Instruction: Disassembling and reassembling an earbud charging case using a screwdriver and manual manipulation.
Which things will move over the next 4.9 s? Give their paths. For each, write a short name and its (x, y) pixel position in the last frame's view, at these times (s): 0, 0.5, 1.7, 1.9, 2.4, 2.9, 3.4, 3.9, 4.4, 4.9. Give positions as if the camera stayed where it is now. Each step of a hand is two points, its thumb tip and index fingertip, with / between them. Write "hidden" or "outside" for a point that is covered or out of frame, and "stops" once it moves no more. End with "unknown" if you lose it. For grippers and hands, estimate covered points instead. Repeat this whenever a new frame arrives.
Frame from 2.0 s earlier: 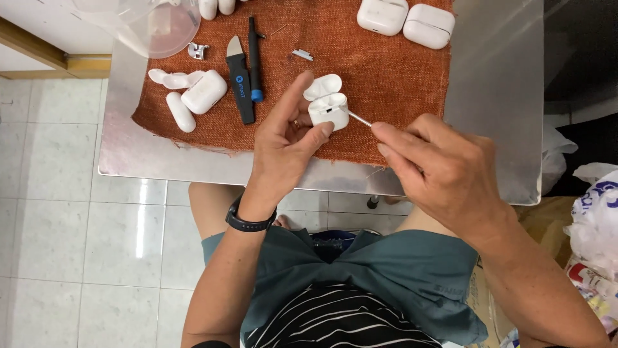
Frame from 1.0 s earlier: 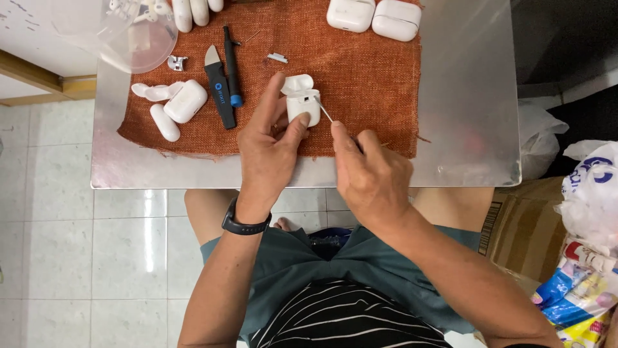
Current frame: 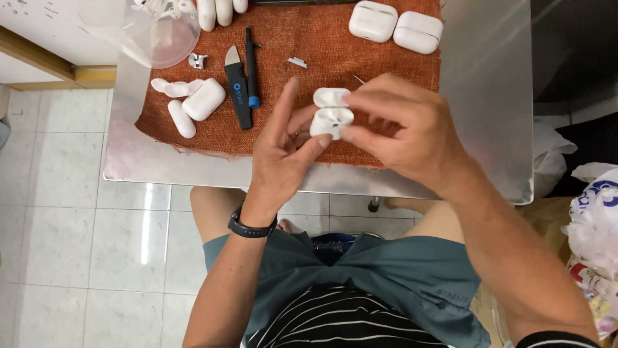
white earbud charging case body: (331, 124) (326, 127) (318, 126) (308, 115) (341, 146) (361, 153) (361, 147) (362, 150) (366, 148) (372, 146)
white earbud case lid: (331, 97) (327, 102) (318, 102) (301, 92) (332, 122) (351, 140) (341, 127) (355, 127) (363, 125) (370, 122)
left hand: (328, 139)/(294, 82) (325, 141)/(295, 94) (322, 131)/(299, 107) (313, 130)/(272, 94) (305, 142)/(293, 91) (346, 142)/(365, 120) (344, 129)/(352, 109) (355, 157)/(354, 129) (353, 151)/(350, 104) (369, 140)/(365, 125)
right hand: (338, 127)/(343, 103) (328, 137)/(333, 108) (322, 128)/(322, 105) (322, 118)/(346, 51) (341, 159)/(340, 125) (349, 156)/(356, 135) (347, 147)/(357, 129) (359, 143)/(367, 131) (376, 136)/(347, 124) (376, 135)/(353, 121)

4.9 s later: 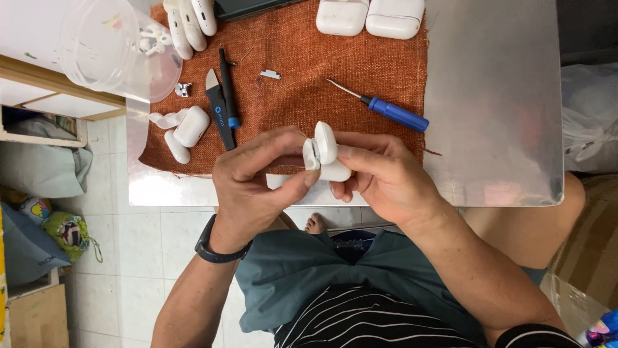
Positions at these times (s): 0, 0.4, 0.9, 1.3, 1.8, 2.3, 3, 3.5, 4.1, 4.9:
white earbud charging case body: (330, 167) (330, 165) (328, 147) (329, 148) (325, 151) (324, 147) (329, 152) (313, 165) (319, 161) (312, 166)
white earbud case lid: (325, 142) (328, 141) (306, 147) (304, 139) (299, 139) (297, 133) (306, 149) (286, 162) stops
left hand: (318, 165)/(309, 152) (320, 165)/(309, 142) (324, 158)/(312, 110) (310, 163)/(301, 116) (304, 158)/(297, 120) (300, 148)/(294, 113) (312, 166)/(308, 130) (286, 183)/(299, 143) (286, 174)/(303, 146) (298, 187)/(295, 130)
right hand: (339, 152)/(316, 137) (341, 149)/(319, 135) (334, 162)/(323, 128) (333, 162)/(328, 126) (323, 165)/(323, 129) (325, 161)/(326, 126) (319, 168)/(327, 118) (301, 185)/(307, 132) (304, 184)/(311, 135) (299, 186)/(306, 137)

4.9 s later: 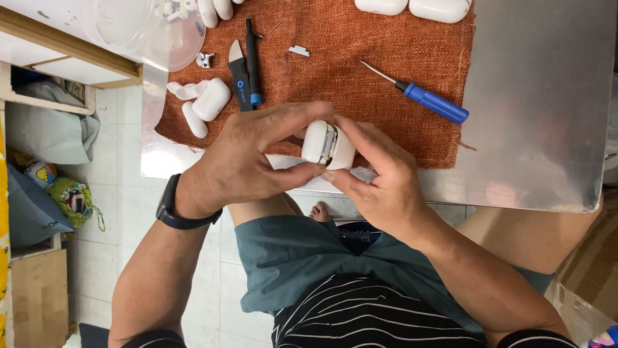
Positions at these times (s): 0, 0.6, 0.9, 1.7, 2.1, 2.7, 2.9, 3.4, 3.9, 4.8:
white earbud charging case body: (341, 149) (342, 150) (341, 149) (340, 155) (348, 138) (351, 133) (354, 133) (352, 143) (353, 155) (341, 159)
white earbud case lid: (315, 141) (313, 141) (314, 144) (319, 131) (322, 108) (317, 103) stops
left hand: (324, 169)/(329, 108) (317, 167)/(330, 109) (319, 168)/(328, 111) (326, 160)/(336, 121) (328, 127)/(335, 108) (319, 106)/(326, 103) (339, 132)/(348, 120) (338, 160)/(339, 130) (331, 157)/(343, 142) (327, 163)/(335, 138)
right hand: (322, 169)/(337, 117) (323, 162)/(343, 123) (320, 167)/(336, 123) (355, 155)/(332, 129) (371, 135)/(345, 118) (370, 139)/(354, 103) (368, 139)/(356, 103) (360, 157)/(351, 123) (352, 160)/(348, 125) (351, 162)/(338, 128)

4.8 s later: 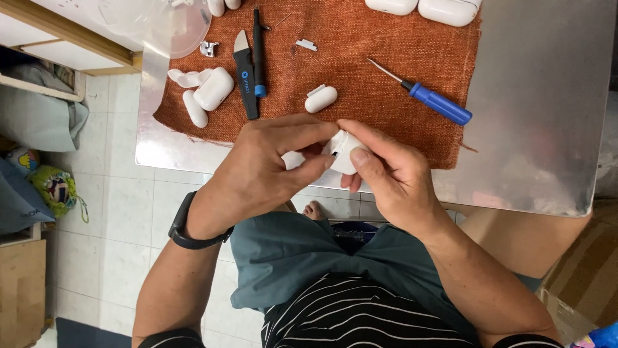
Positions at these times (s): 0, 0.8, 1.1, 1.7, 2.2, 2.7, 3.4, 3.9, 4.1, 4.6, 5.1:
white earbud charging case body: (347, 153) (343, 156) (343, 154) (337, 156) (412, 109) (396, 118) (392, 128) (392, 134) (391, 134) (388, 136) (406, 129)
white earbud case lid: (321, 99) (321, 99) (321, 99) (321, 99) (321, 99) (322, 117) (354, 140) (362, 136) (361, 136) (355, 141) (330, 99)
left hand: (333, 155)/(342, 131) (324, 170)/(342, 132) (322, 169)/(327, 133) (321, 177)/(314, 133) (288, 132)/(279, 109) (304, 109)/(328, 107) (357, 160)/(367, 113) (360, 156)/(377, 112) (361, 156)/(373, 115) (357, 150)/(382, 118) (333, 132)/(341, 90)
right hand: (355, 156)/(343, 122) (352, 157)/(341, 125) (341, 171)/(347, 137) (333, 168)/(348, 145) (394, 127)/(431, 90) (378, 139)/(402, 95) (376, 154)/(395, 103) (378, 162)/(398, 102) (375, 162)/(396, 102) (374, 161)/(391, 107) (429, 142)/(401, 100)

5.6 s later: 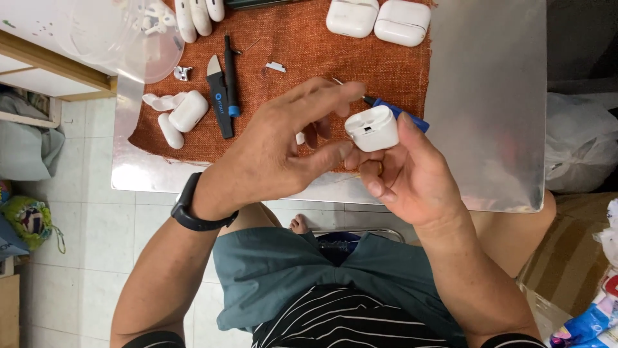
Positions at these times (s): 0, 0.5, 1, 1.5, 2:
white earbud charging case body: (372, 129) (349, 144) stops
left hand: (348, 145)/(363, 84) (331, 152)/(337, 125) (320, 154)/(336, 131) (323, 150)/(340, 140) (330, 143)/(333, 123)
right hand: (405, 117)/(355, 132) (345, 163)/(355, 125) (337, 161)/(342, 127) (347, 155)/(352, 123) (349, 158)/(348, 124)

